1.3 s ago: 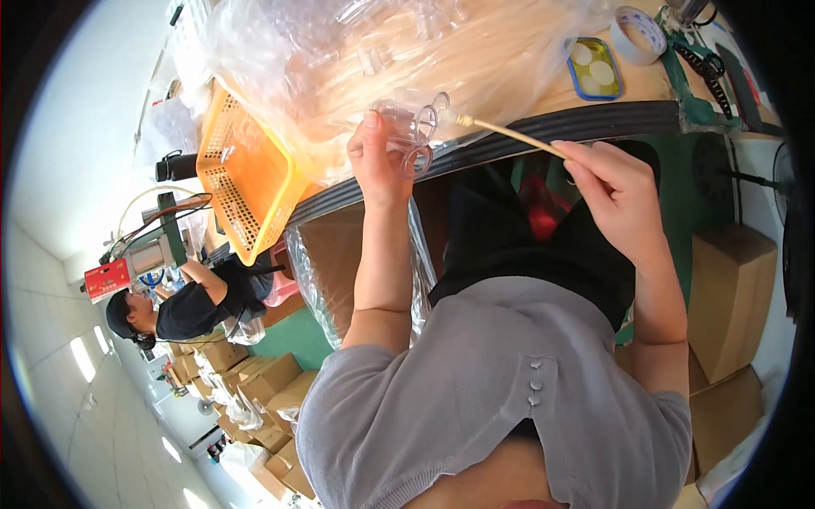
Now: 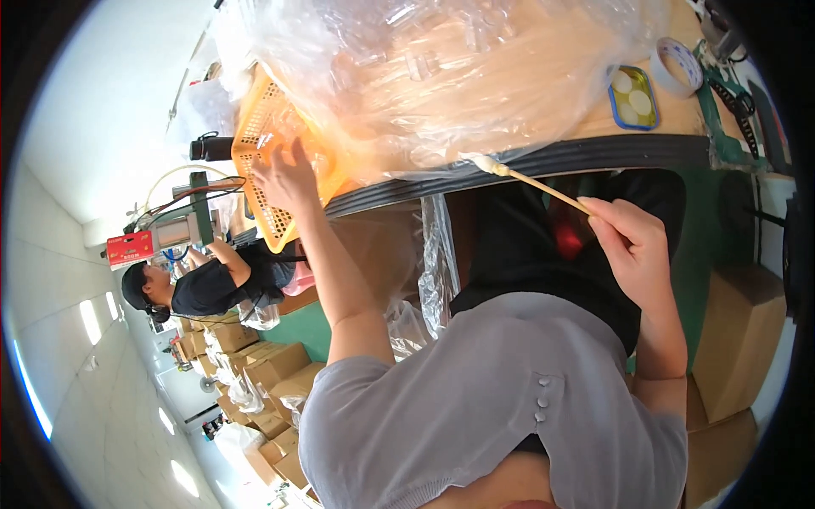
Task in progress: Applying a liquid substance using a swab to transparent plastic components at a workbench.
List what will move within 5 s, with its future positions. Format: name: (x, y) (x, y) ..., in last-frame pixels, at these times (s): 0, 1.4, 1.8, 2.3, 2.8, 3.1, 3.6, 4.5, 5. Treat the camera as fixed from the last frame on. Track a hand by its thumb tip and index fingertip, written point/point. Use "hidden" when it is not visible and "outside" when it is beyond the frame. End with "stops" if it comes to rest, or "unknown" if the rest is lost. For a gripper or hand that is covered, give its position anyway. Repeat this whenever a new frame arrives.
wooden swab with white tip: (537, 185) (553, 147) (538, 164) (529, 150) (538, 91) (541, 90) (560, 94) (576, 121) (569, 79)
large clear plastic bag of components: (439, 70) (439, 70) (439, 70) (439, 70) (439, 70) (439, 70) outside (479, 17) (471, 48)
bunch of clear plastic tubes: hidden (475, 104) (467, 106) (279, 152) hidden hidden hidden hidden hidden
left hand: (294, 140)/(282, 151) (462, 102)/(482, 82) (449, 102)/(467, 77) (296, 141)/(277, 141) (420, 46)/(399, 12) (427, 25)/outside outside outside outside
right hand: (596, 222)/(587, 203) (604, 198)/(596, 175) (590, 207)/(582, 185) (578, 189)/(570, 170) (571, 138)/(562, 134) (572, 137)/(563, 133) (572, 138)/(570, 146) (582, 153)/(575, 160) (582, 128)/(575, 138)

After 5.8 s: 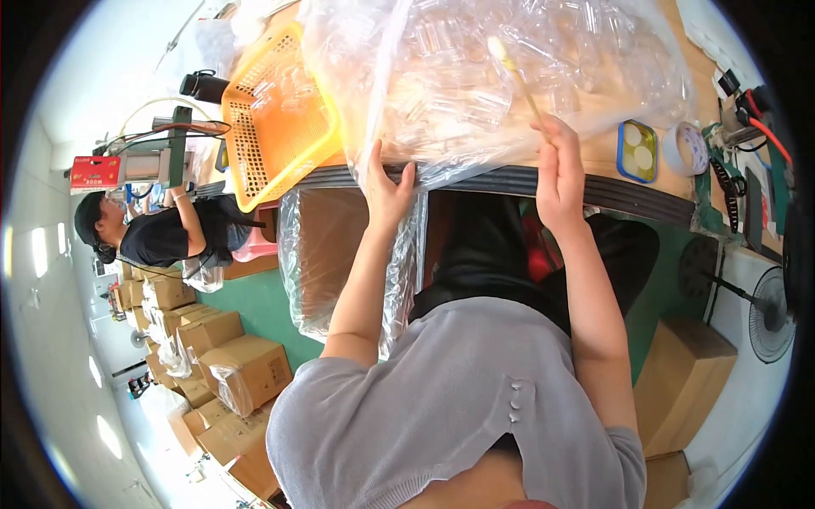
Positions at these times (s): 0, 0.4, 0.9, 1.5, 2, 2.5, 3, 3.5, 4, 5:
wooden swab with white tip: (522, 87) (523, 143) (571, 185) (580, 198) (582, 206) (559, 207) (517, 209) (510, 232) (533, 207) (545, 200)
large clear plastic bag of components: (490, 70) (487, 89) stops
bunch of clear plastic tubes: hidden hidden (379, 150) (412, 143) (430, 126) (418, 144) (443, 180) (439, 175) (425, 177) hidden
left hand: (405, 165)/(377, 141) (388, 123)/(366, 108) (391, 145)/(382, 134) (426, 145)/(431, 122) (435, 138)/(447, 130) (410, 117)/(416, 132) (408, 143)/(435, 166) (401, 146)/(432, 165) (363, 155)/(407, 151) (398, 106)/(404, 85)
right hand: (551, 146)/(542, 141) (539, 192)/(531, 196) (572, 239)/(560, 246) (582, 252)/(568, 261) (584, 261)/(569, 267) (578, 259)/(568, 263) (567, 251)/(561, 228) (569, 273)/(560, 248) (583, 254)/(577, 231) (591, 251)/(587, 231)

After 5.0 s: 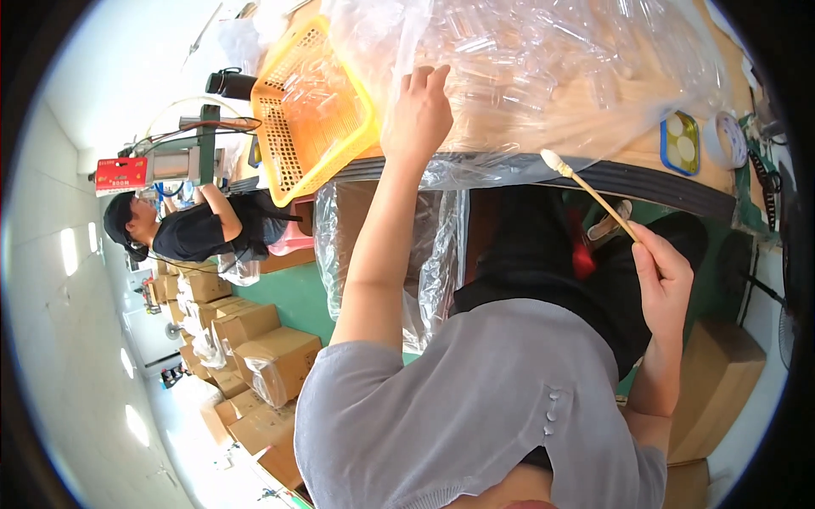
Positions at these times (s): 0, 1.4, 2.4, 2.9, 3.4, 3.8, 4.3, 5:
wooden swab with white tip: (592, 192) (592, 194) (552, 215) (565, 189) (588, 207) (626, 214) (624, 217) (619, 203)
bunch of clear plastic tubes: hidden (466, 125) (473, 153) (389, 140) hidden hidden hidden hidden
bunch of clear plastic tubes: hidden hidden hidden hidden hidden (501, 111) (522, 89) (505, 119)
left hand: (436, 96)/(441, 74) (434, 103)/(456, 118) (429, 139)/(453, 146) (376, 133)/(384, 132) (496, 113)/(516, 91) (520, 114)/(516, 109) (543, 87)/(521, 74) (476, 85)/(499, 106)
right hand: (638, 247)/(635, 226) (634, 248)/(632, 225) (617, 253)/(610, 229) (618, 239)/(612, 216) (635, 259)/(632, 237) (658, 272)/(658, 251) (656, 274)/(655, 253) (654, 262)/(653, 240)

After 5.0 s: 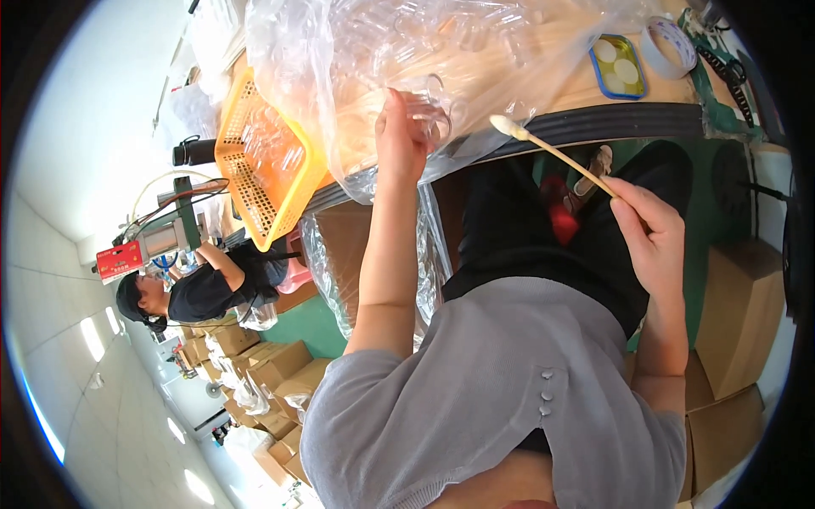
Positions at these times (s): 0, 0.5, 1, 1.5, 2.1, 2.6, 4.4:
wooden swab with white tip: (558, 154) (508, 152) (500, 184) (506, 158) (538, 162) (547, 162) (528, 149)
bunch of clear plastic tubes: (424, 111) (425, 149) (406, 145) (301, 149) hidden hidden hidden
bunch of clear plastic tubes: hidden hidden hidden hidden hidden (376, 74) (443, 148)
left hand: (384, 90)/(416, 100) (386, 129)/(417, 140) (354, 141)/(386, 137) (298, 150)/(310, 149) (374, 89)/(369, 72) (394, 84)/(396, 83) (430, 151)/(413, 145)
right hand: (616, 205)/(607, 181) (585, 186)/(569, 163) (581, 211)/(564, 188) (576, 196)/(562, 174) (599, 204)/(589, 184) (607, 208)/(599, 187) (597, 179)/(583, 156)

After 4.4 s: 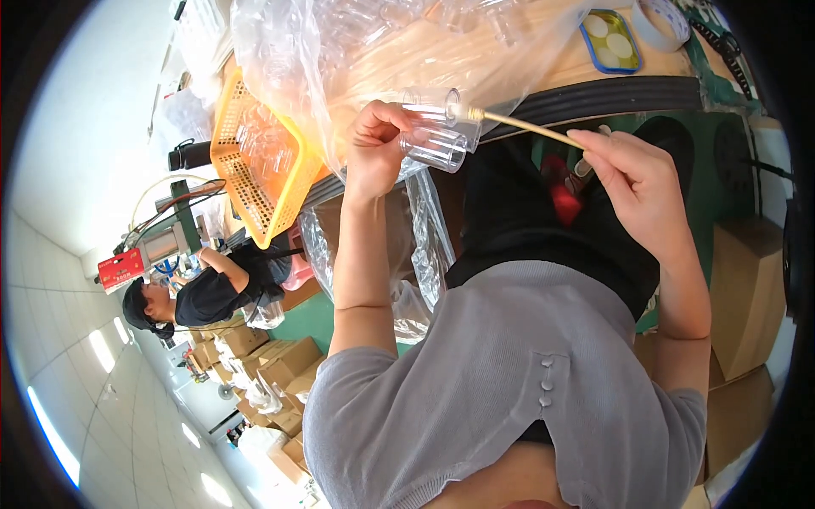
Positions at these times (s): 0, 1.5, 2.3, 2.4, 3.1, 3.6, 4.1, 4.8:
wooden swab with white tip: (522, 125) (539, 140) (587, 139) (592, 137) (584, 145) (596, 139) (531, 104) (501, 140)
bunch of clear plastic tubes: (436, 130) (260, 139) hidden hidden hidden hidden hidden hidden
bunch of clear plastic tubes: hidden hidden hidden hidden (480, 39) (481, 60) (415, 81) (405, 91)
left hand: (423, 134)/(405, 129) (292, 114)/(284, 105) (409, 4)/outside (418, 12)/outside (496, 64)/(477, 44) (508, 86)/(486, 69) (365, 91)/(408, 59) (364, 111)/(391, 65)
right hand: (596, 153)/(580, 129) (608, 178)/(597, 156) (640, 190)/(633, 169) (643, 186)/(636, 166) (635, 196)/(629, 176) (645, 195)/(639, 173) (594, 149)/(583, 124) (582, 175)/(569, 151)

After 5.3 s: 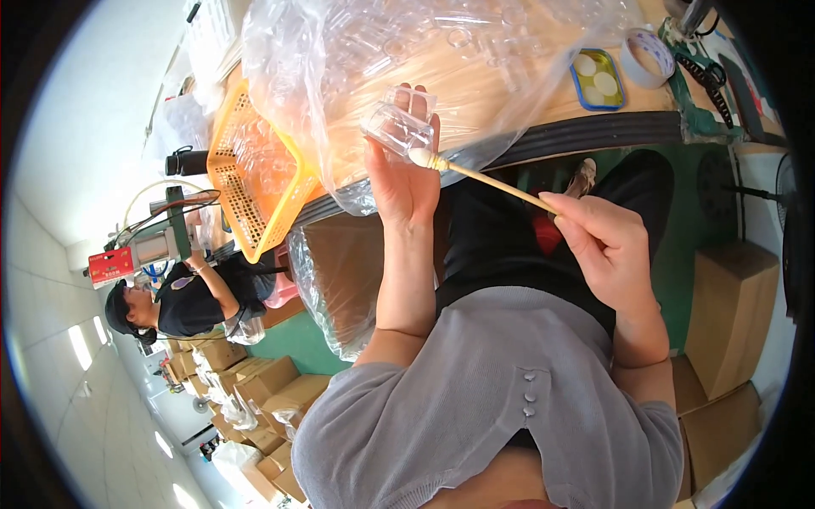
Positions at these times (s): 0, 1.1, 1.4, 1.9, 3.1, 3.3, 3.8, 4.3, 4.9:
wooden swab with white tip: (488, 181) (504, 171) (534, 171) (545, 169) (574, 158) (565, 131) (526, 110) (500, 142) (513, 143)
bunch of clear plastic tubes: (401, 123) (259, 153) hidden hidden hidden hidden hidden hidden hidden
bunch of clear plastic tubes: hidden hidden hidden hidden (426, 74) (427, 101) (431, 108) (409, 105) (387, 115)
left hand: (365, 140)/(386, 94) (278, 148)/(255, 151) (374, 52)/(343, 36) (392, 28)/(365, 19) (449, 65)/(434, 69) (417, 69)/(416, 81) (416, 89)/(411, 98) (402, 90)/(387, 98) (360, 91)/(354, 104)
right hand: (565, 213)/(552, 189) (561, 206)/(551, 186) (588, 213)/(579, 193) (596, 213)/(589, 193) (614, 205)/(608, 185) (614, 186)/(608, 162) (596, 163)/(585, 138) (568, 193)/(555, 167) (573, 191)/(563, 168)

